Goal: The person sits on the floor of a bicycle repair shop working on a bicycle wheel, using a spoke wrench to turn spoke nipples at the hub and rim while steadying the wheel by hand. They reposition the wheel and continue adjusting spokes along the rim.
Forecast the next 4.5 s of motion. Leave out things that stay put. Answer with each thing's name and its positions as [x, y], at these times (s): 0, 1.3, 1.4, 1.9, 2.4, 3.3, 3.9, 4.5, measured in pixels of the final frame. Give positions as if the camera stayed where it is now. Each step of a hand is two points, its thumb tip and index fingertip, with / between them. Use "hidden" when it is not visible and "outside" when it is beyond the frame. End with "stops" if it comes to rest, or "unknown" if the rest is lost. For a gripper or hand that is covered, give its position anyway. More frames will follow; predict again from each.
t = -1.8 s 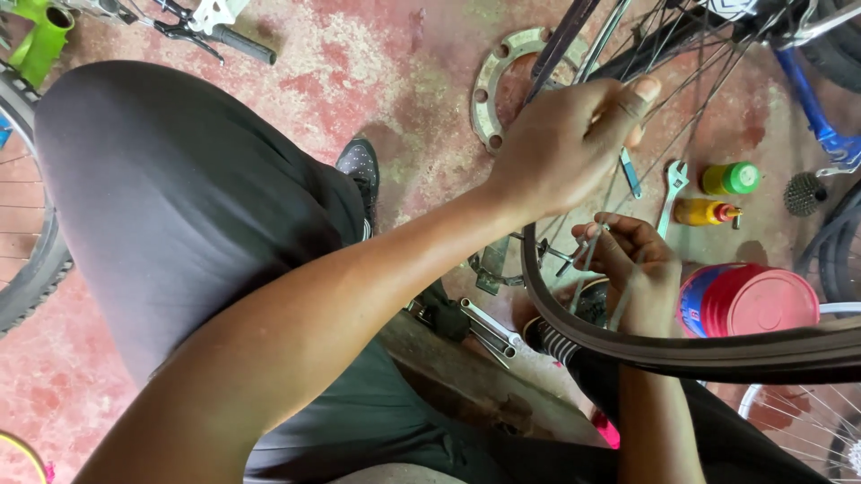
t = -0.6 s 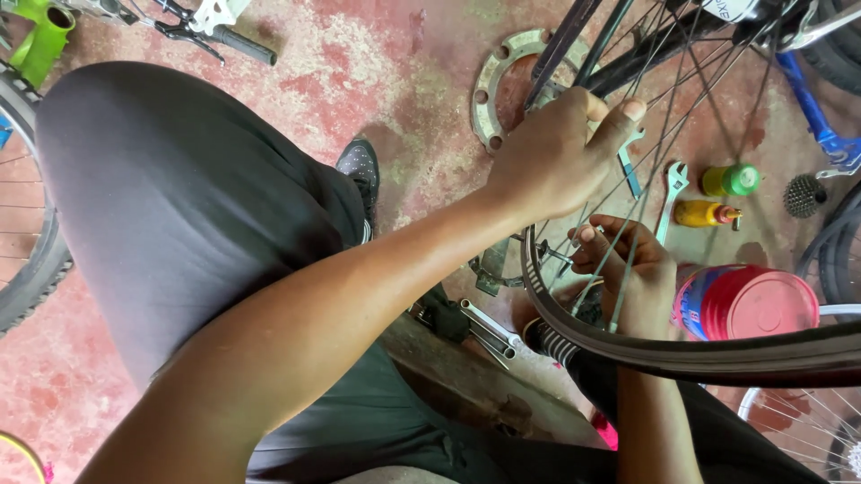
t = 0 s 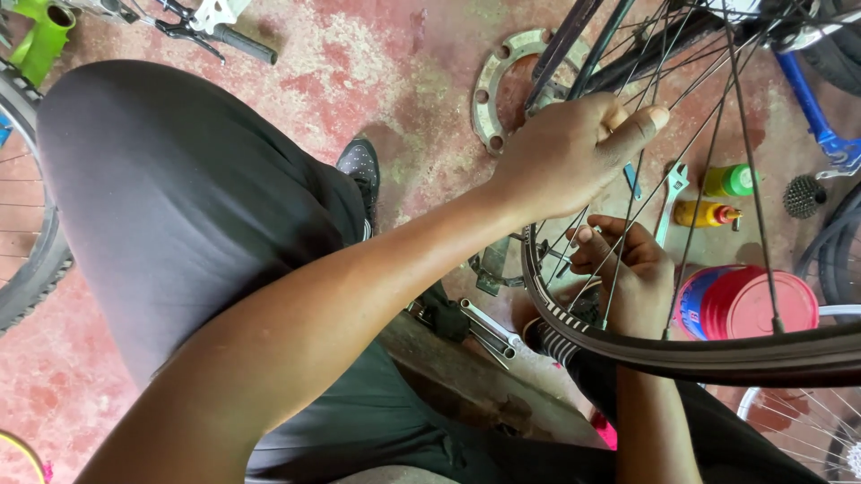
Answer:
small metal spoke wrench: [587, 234] [590, 233] [591, 233] [568, 242] [554, 249] [550, 247] [555, 262] [548, 253]
left hand: [653, 111]/[624, 146] [607, 154]/[596, 132] [612, 154]/[595, 133] [629, 157]/[601, 142] [635, 152]/[599, 146] [641, 159]/[608, 151] [625, 152]/[600, 140] [618, 155]/[593, 136]
right hand: [584, 228]/[594, 221] [585, 228]/[596, 220] [589, 230]/[601, 221] [560, 244]/[571, 227] [560, 259]/[553, 230] [539, 253]/[556, 246] [575, 256]/[566, 246] [539, 264]/[554, 246]

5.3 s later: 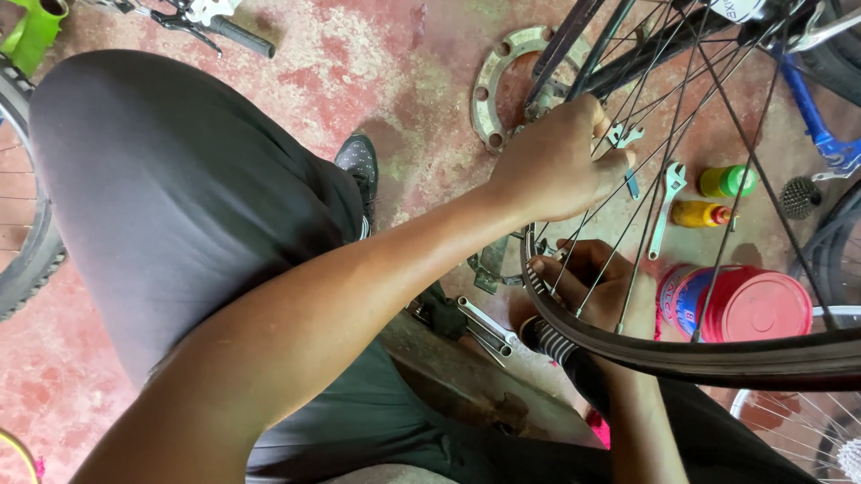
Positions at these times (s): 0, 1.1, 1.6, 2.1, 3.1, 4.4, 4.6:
bicycle wheel with red rim tape: [697, 175] [699, 176] [695, 176] [697, 173] [698, 173] [764, 167] [775, 172]
small metal spoke wrench: [546, 250] [550, 255] [600, 246] [567, 247] [544, 249] [647, 239] [653, 243]
left hand: [624, 158]/[597, 134] [628, 158]/[601, 139] [607, 171]/[586, 179] [615, 190]/[597, 190] [616, 194]/[599, 189] [711, 111]/[654, 148] [667, 142]/[627, 166]
right hand: [534, 262]/[561, 245] [544, 262]/[556, 243] [607, 247]/[611, 234] [566, 252]/[578, 241] [525, 250]/[553, 265] [651, 235]/[651, 227] [655, 245]/[660, 233]

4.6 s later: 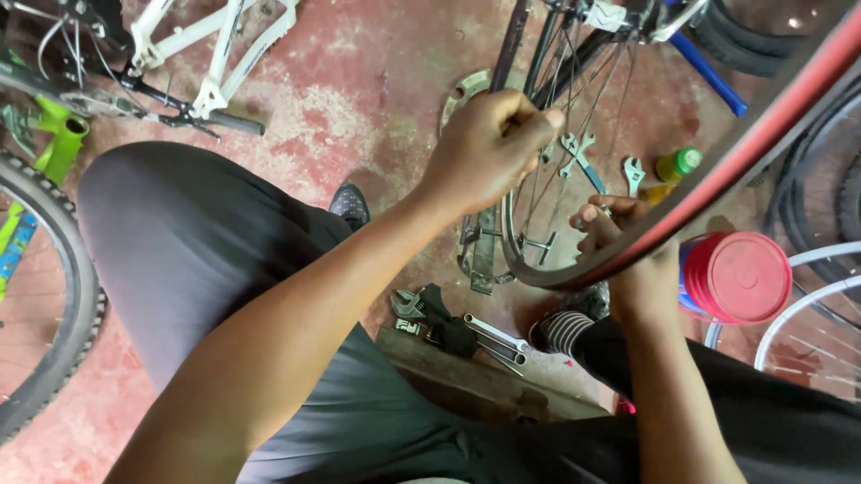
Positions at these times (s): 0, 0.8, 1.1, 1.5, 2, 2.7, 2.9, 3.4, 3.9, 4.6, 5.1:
bicycle wheel with red rim tape: [639, 128] [645, 135] [645, 135] [645, 135] [645, 135] [626, 115] [617, 102] [694, 164] [736, 193] stops
left hand: [554, 122]/[538, 148] [510, 252]/[513, 243] [507, 259]/[514, 248] [502, 251]/[509, 241] [511, 197]/[505, 192] [561, 206]/[533, 169] [537, 208]/[535, 180] [560, 174]/[601, 179] [514, 192]/[505, 181] [507, 231]/[510, 209] [505, 242]/[514, 225]
right hand: [594, 214]/[600, 205] [606, 255]/[602, 257] [610, 259]/[604, 272] [606, 262]/[601, 275] [594, 266]/[592, 278] [589, 265]/[589, 278] [584, 265]/[585, 280] [588, 266]/[586, 276] [562, 272]/[563, 276] [552, 272]/[544, 272] [550, 267]/[551, 267]

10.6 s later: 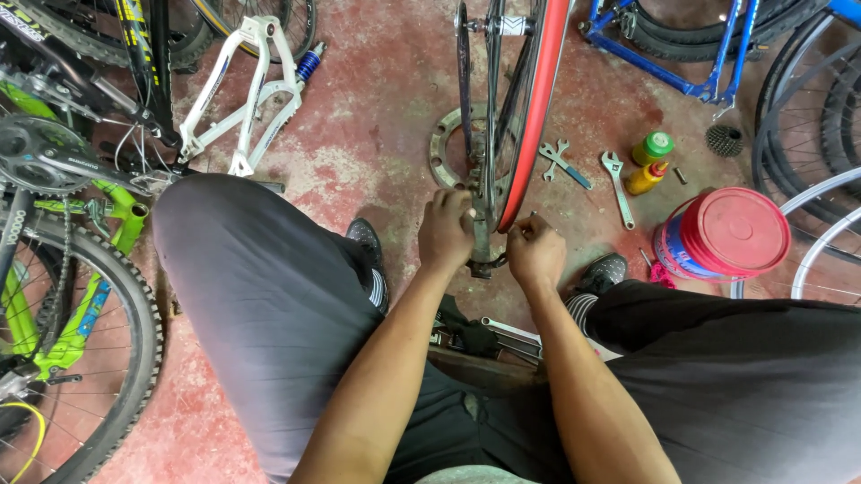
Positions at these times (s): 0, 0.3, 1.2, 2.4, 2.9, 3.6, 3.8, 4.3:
bicycle wheel with red rim tape: [530, 100] [530, 100] [530, 100] [530, 100] [530, 100] [527, 92] [524, 94] [518, 86]
left hand: [469, 212]/[468, 200] [464, 208]/[454, 202] [465, 207]/[452, 203] [457, 204]/[452, 200] [450, 191]/[447, 220] [483, 125]/[498, 149] [439, 89]/[474, 77] [441, 196]/[438, 215]

